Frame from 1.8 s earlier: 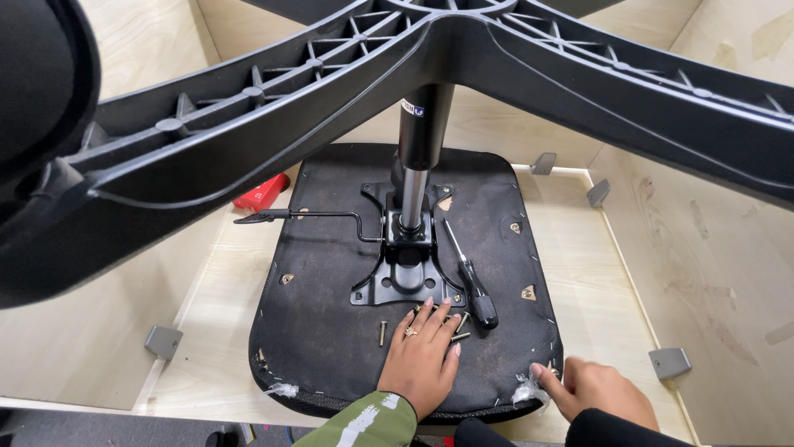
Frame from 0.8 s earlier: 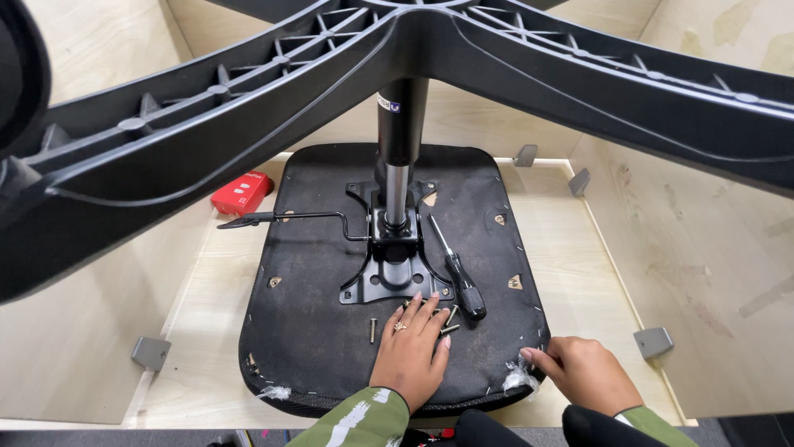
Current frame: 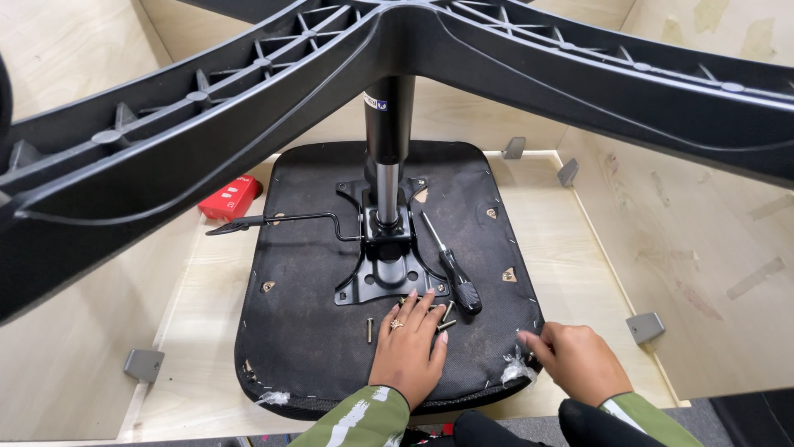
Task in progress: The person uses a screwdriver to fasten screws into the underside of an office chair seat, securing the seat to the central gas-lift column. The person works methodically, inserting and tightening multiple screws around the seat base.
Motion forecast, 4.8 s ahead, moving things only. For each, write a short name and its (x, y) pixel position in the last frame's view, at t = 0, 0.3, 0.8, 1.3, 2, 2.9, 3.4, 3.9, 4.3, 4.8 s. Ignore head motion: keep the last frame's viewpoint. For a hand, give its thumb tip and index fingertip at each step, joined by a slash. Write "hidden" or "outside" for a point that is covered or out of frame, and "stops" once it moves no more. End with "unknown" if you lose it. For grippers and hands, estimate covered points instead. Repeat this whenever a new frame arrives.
black-handled screwdriver: (453, 268) (453, 268) (453, 268) (453, 268) (487, 273) (631, 322) (610, 316) (609, 316) (604, 316) (598, 314)
left hand: (442, 336)/(440, 308) (441, 335)/(441, 307) (443, 336)/(442, 307) (445, 338)/(443, 311) (442, 339)/(440, 309) (548, 371)/(536, 359) (548, 368)/(537, 359) (547, 366)/(540, 355) stops
right hand: (524, 342)/(551, 355) (523, 350)/(533, 345) (526, 341)/(547, 347) (521, 330)/(552, 348) (504, 277)/(493, 263) (612, 310)/(624, 318) (593, 307)/(602, 303) (587, 307)/(599, 311) (577, 306)/(590, 313) (566, 307)/(590, 317)

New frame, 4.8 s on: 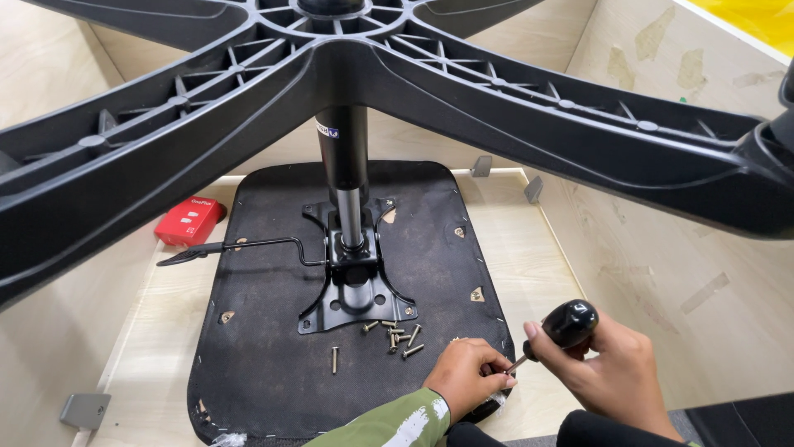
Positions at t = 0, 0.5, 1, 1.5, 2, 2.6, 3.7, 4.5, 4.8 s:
black-handled screwdriver: (555, 335) (556, 315) (554, 322) (554, 318) (557, 311) (541, 307) (546, 315) (542, 314) (538, 313)
left hand: (517, 383)/(510, 373) (519, 379)/(510, 374) (521, 381)/(510, 371) (518, 376)/(511, 372) (539, 355)/(526, 344) (536, 343)/(539, 319) (550, 334)/(541, 312) (553, 350)/(536, 312) (545, 338)/(541, 309)
right hand: (527, 327)/(551, 336) (541, 310)/(551, 276) (533, 323)/(556, 284) (555, 323)/(547, 277) (533, 294)/(567, 268) (550, 315)/(556, 247) (544, 328)/(559, 271) (539, 319)/(546, 271) (545, 323)/(544, 264)

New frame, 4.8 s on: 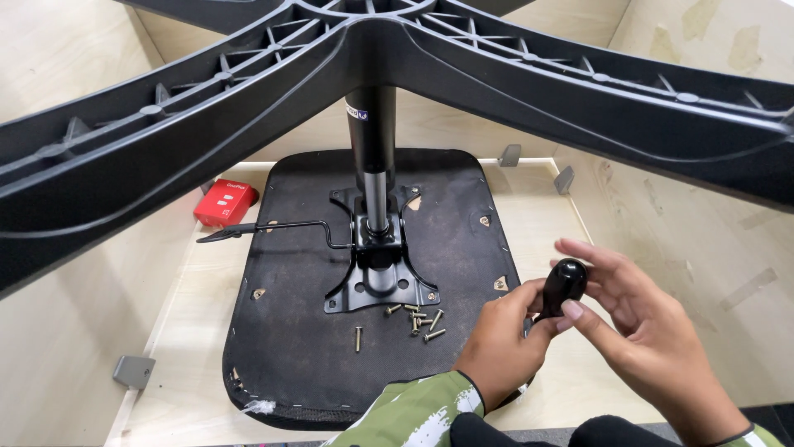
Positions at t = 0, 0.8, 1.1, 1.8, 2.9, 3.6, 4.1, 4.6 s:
black-handled screwdriver: (558, 296) (563, 299) (566, 300) (569, 308) (551, 289) (558, 285) (557, 286) (563, 294)
left hand: (565, 321)/(562, 293) (571, 320)/(557, 295) (574, 324)/(568, 288) (571, 342)/(560, 302) (568, 329)/(551, 289) (576, 325)/(557, 287) (554, 314)/(558, 286) (559, 318)/(558, 295)
right hand: (566, 306)/(567, 247) (558, 316)/(583, 266) (567, 318)/(573, 257) (557, 320)/(566, 280) (556, 297)/(564, 251) (559, 289)/(568, 250) (561, 298)/(561, 243) (548, 311)/(555, 262)

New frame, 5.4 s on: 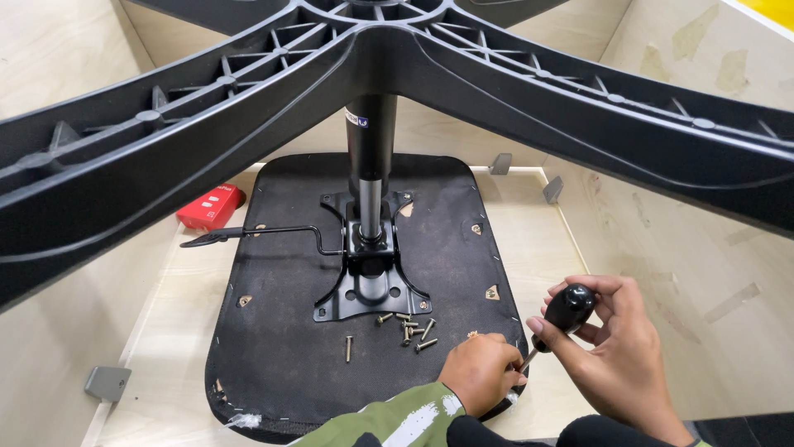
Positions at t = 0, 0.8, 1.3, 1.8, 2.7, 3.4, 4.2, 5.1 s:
left hand: (524, 383)/(517, 375) (571, 362)/(553, 328) (558, 339)/(562, 304) (563, 336)/(551, 307) (561, 349)/(545, 317) (557, 347)/(559, 313) (563, 358)/(552, 316) (564, 359)/(556, 338)
right hand: (538, 323)/(577, 286) (559, 327)/(586, 301) (572, 327)/(559, 286) (557, 336)/(548, 278) (549, 322)/(582, 287) (554, 330)/(559, 277) (543, 330)/(561, 294) (548, 354)/(541, 301)

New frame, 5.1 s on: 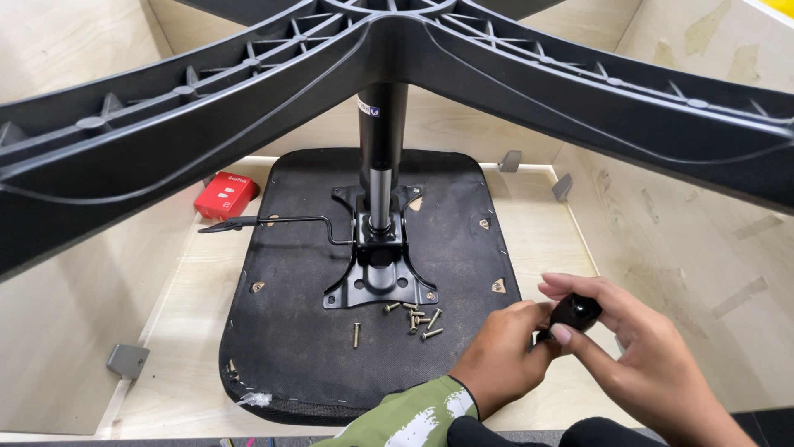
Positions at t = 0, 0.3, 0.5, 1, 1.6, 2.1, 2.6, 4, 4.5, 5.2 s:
black-handled screwdriver: (566, 319) (578, 319) (573, 314) (563, 311) (555, 300) (544, 305) (569, 310) (553, 302) (565, 303) (558, 304)
left hand: (570, 342)/(563, 322) (570, 342)/(566, 311) (567, 334)/(564, 313) (557, 331)/(561, 309) (554, 328)/(547, 300) (551, 325)/(536, 296) (551, 337)/(551, 313) (567, 341)/(553, 302) (557, 335)/(560, 296) (562, 331)/(552, 306)
right hand: (554, 333)/(549, 283) (551, 309)/(584, 297) (563, 324)/(573, 266) (549, 321)/(572, 267) (546, 302)/(575, 258) (538, 311)/(562, 270) (546, 304)/(577, 287) (547, 310)/(554, 268) (552, 309)/(565, 274) (543, 314)/(570, 264)

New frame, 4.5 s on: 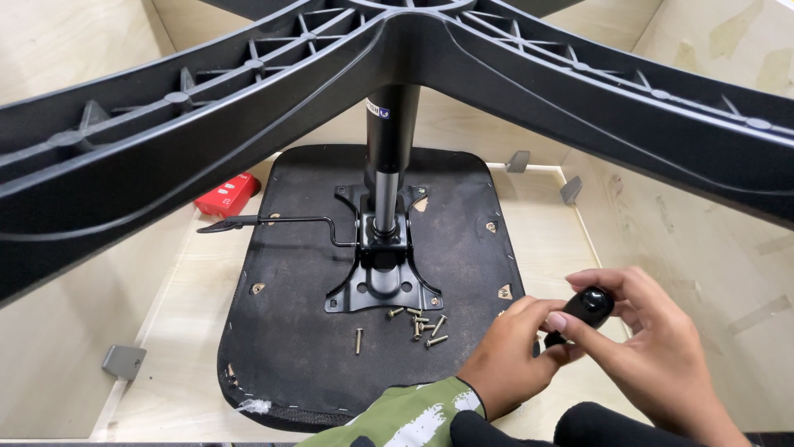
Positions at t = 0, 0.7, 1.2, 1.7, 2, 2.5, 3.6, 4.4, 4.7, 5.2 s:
black-handled screwdriver: (574, 318) (566, 317) (572, 314) (569, 313) (574, 314) (570, 347) (564, 318) (566, 309) (557, 311) (556, 312)
left hand: (565, 351)/(569, 310) (570, 346)/(560, 319) (569, 341)/(558, 316) (567, 340)/(568, 318) (574, 348)/(573, 329) (526, 386)/(522, 374) (550, 356)/(551, 343) (568, 340)/(565, 311) (575, 339)/(557, 309) (567, 339)/(549, 310)
right hand: (561, 324)/(575, 287) (551, 328)/(580, 276) (562, 318)/(591, 281) (561, 318)/(592, 281) (574, 326)/(580, 274) (537, 354)/(554, 347) (570, 332)/(579, 266) (574, 321)/(576, 270) (545, 318)/(574, 276) (551, 326)/(583, 280)

